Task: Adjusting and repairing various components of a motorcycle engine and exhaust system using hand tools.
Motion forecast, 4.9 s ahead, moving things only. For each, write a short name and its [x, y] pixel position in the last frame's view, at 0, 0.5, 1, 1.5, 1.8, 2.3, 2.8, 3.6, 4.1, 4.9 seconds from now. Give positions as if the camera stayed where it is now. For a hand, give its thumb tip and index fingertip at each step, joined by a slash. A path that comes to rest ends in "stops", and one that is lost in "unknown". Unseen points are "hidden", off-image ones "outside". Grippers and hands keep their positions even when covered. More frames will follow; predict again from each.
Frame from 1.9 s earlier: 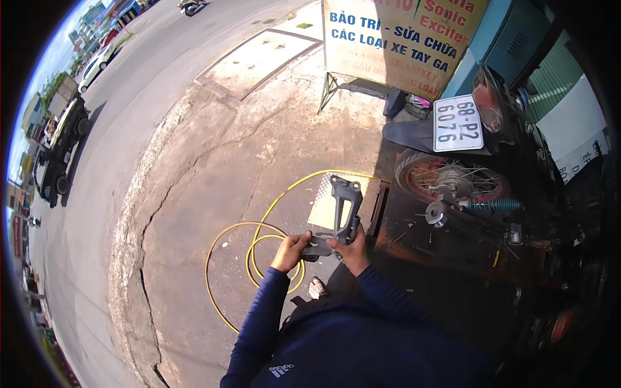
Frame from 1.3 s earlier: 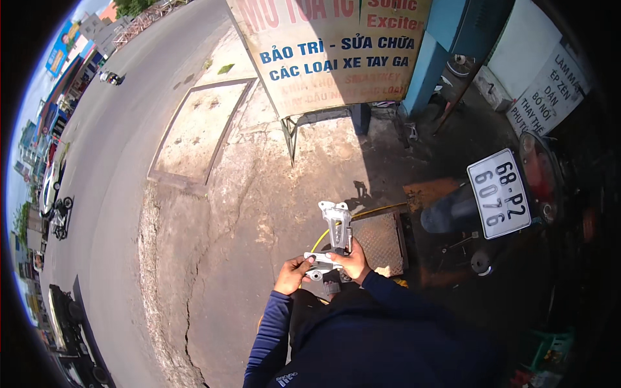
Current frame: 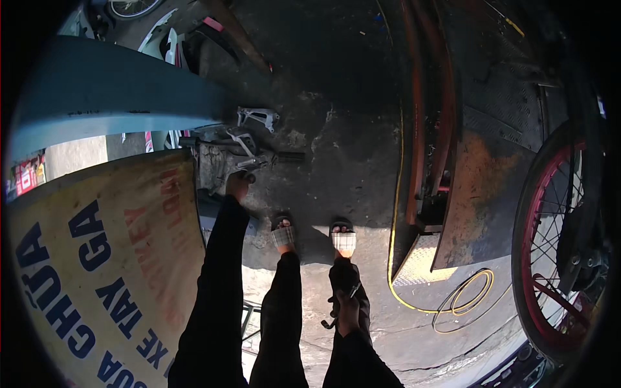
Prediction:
dark L-shaped socket wrench: [343, 306] [332, 312] [353, 359] outside outside [559, 319] [595, 238] [569, 90] [514, 50] [523, 51]
left hand: [252, 177]/[251, 176] [250, 206]/[248, 203] [338, 359]/[339, 355] outside outside [565, 311]/[562, 308] [592, 240]/[587, 240] [562, 212]/[558, 220] [586, 172]/[584, 176] unknown
right hand: [340, 292]/[335, 297] [333, 304]/[330, 306] [373, 374]/[371, 367] outside [485, 386]/[482, 387] [555, 324]/[551, 324] [601, 231]/[598, 234] [570, 91]/[570, 94] [520, 58]/[522, 61] unknown

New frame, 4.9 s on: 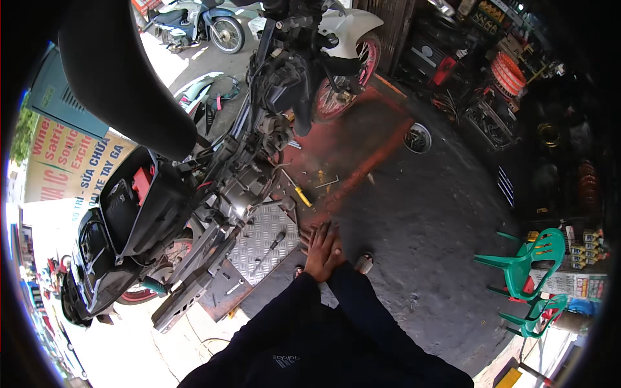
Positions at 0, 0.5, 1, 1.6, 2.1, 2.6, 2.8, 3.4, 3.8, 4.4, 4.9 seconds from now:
steel L-shaped socket wrench: hidden hidden hidden hidden hidden hidden hidden hidden [325, 144] [288, 162] [285, 156]
amber-handled screwdriver: hidden hidden hidden hidden hidden hidden hidden hidden [321, 158] [344, 160] [343, 155]
left hand: [332, 246]/[326, 229] [436, 196]/[436, 197] [401, 225]/[395, 228] [369, 259]/[368, 261] [346, 204]/[342, 199] [342, 200]/[339, 197] [321, 163]/[318, 161] [302, 109]/[299, 103] [325, 152]/[323, 153] [290, 168]/[296, 165] [287, 162]/[293, 160]
right hand: [338, 226]/[316, 227] [441, 198]/[439, 196] [442, 217]/[441, 215] [410, 214]/[408, 213] [350, 190]/[355, 186] [345, 184]/[352, 184] [346, 182]/[351, 183] [346, 184]/[352, 185] [345, 181]/[350, 181] [359, 168]/[355, 166] [359, 157]/[355, 158]

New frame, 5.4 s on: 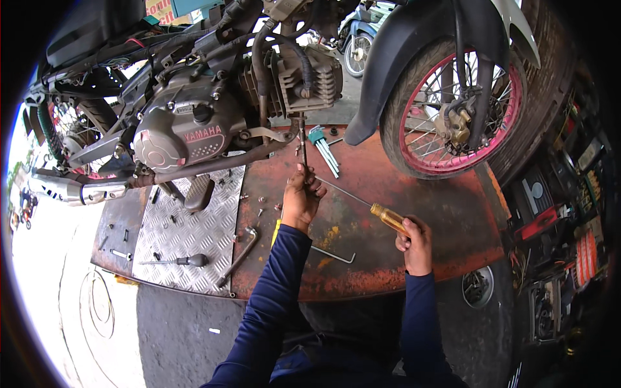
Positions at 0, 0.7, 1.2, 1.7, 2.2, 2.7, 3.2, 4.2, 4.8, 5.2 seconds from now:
steel L-shaped socket wrench: [304, 151] [305, 155] [299, 158] [295, 159] [304, 162] [303, 158] [301, 155] [302, 157] [291, 170] [294, 162]
amber-handled screwdriver: [376, 209] [359, 207] [339, 225] [289, 225] [332, 241] [359, 201] [347, 184] [308, 233] [342, 207] [346, 194]
left hand: [298, 163]/[310, 170] [297, 171]/[306, 175] [294, 180]/[306, 192] [288, 175]/[291, 191] [304, 182]/[307, 192] [300, 182]/[310, 192] [291, 186]/[307, 185] [300, 176]/[301, 183] [294, 180]/[298, 185] [292, 171]/[298, 178]
right hand: [410, 219]/[404, 220] [394, 209]/[389, 215] [356, 234]/[359, 236] [284, 268]/[286, 248] [348, 274]/[347, 259] [393, 200]/[394, 203] [364, 171]/[363, 178] [303, 284]/[324, 281] [379, 221]/[379, 215] [381, 199]/[377, 195]

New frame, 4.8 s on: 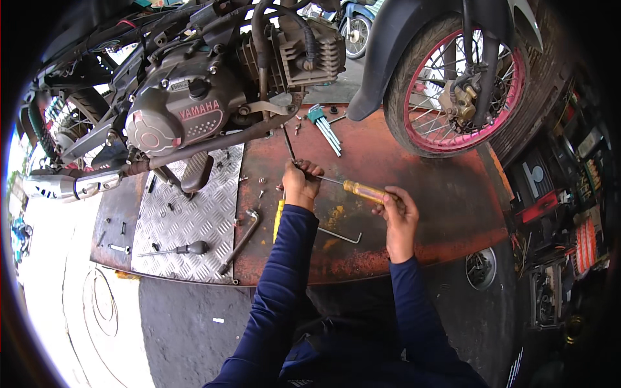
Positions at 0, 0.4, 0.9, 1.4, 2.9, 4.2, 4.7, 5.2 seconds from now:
steel L-shaped socket wrench: [291, 149] [294, 140] [291, 142] [293, 141] [293, 142] [296, 135] [289, 137] [287, 139]
amber-handled screwdriver: [347, 185] [349, 173] [344, 175] [347, 182] [323, 195] [346, 157] [333, 189] [318, 191]
left hand: [295, 160]/[300, 164] [292, 150]/[299, 157] [281, 156]/[295, 162] [282, 155]/[295, 161] [290, 144]/[296, 158] [289, 142]/[292, 146] [282, 141]/[286, 145] [280, 141]/[291, 155]
right hand: [385, 199]/[386, 193] [385, 176]/[382, 173] [374, 172]/[370, 176] [383, 181]/[379, 183] [343, 223]/[350, 204] [365, 144]/[368, 152] [347, 207]/[355, 200] [342, 218]/[345, 202]

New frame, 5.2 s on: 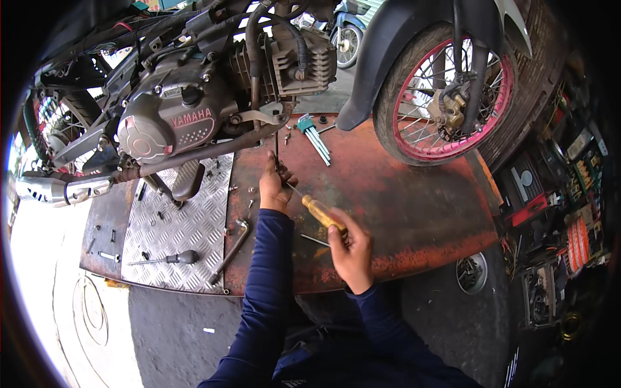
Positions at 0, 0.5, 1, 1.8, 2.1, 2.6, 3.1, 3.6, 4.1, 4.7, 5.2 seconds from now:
steel L-shaped socket wrench: [277, 148] [284, 147] [286, 148] [297, 136] [282, 149] [277, 146] [276, 149] [279, 149] stops
amber-handled screwdriver: [308, 201] [333, 173] [322, 159] [349, 225] [401, 221] [394, 196] stops
left hand: [270, 151]/[281, 164] [276, 150]/[286, 159] [288, 157]/[289, 157] [304, 149]/[303, 157] [282, 152]/[287, 167] [277, 149]/[286, 159] [275, 154]/[284, 162] [279, 156]/[285, 165] [285, 157]/[285, 153] stops
right hand: [333, 227]/[335, 211] [370, 170]/[366, 171] [341, 146]/[341, 148] [386, 242]/[378, 236] [436, 217]/[429, 222] [313, 150]/[315, 149] [278, 135]/[275, 134] stops

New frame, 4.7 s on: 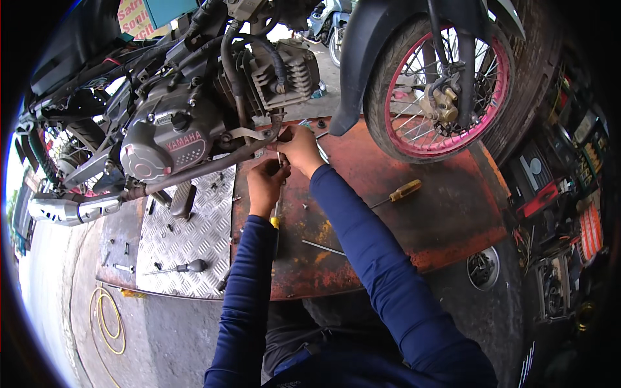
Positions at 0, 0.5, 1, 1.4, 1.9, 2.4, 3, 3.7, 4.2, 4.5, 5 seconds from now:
steel L-shaped socket wrench: [279, 158] [278, 161] [283, 161] [277, 158] [289, 163] [290, 155] [335, 191] [299, 163] [289, 156] stops
left hand: [285, 167]/[285, 163] [285, 168]/[283, 162] [285, 167]/[285, 161] [283, 166]/[287, 162] [292, 175]/[291, 172] [300, 179]/[296, 178] [293, 197]/[293, 198] [292, 197]/[293, 196] [297, 179]/[293, 173] [296, 174]/[293, 168] [300, 173]/[297, 168]
right hand: [270, 145]/[275, 146] [271, 145]/[274, 146] [274, 145]/[277, 146] [268, 148]/[273, 147] [281, 151]/[284, 152] [288, 144]/[282, 151] [332, 187]/[334, 186] [291, 141]/[288, 152] [287, 139]/[282, 147] [283, 139]/[286, 141] [281, 143]/[286, 144]

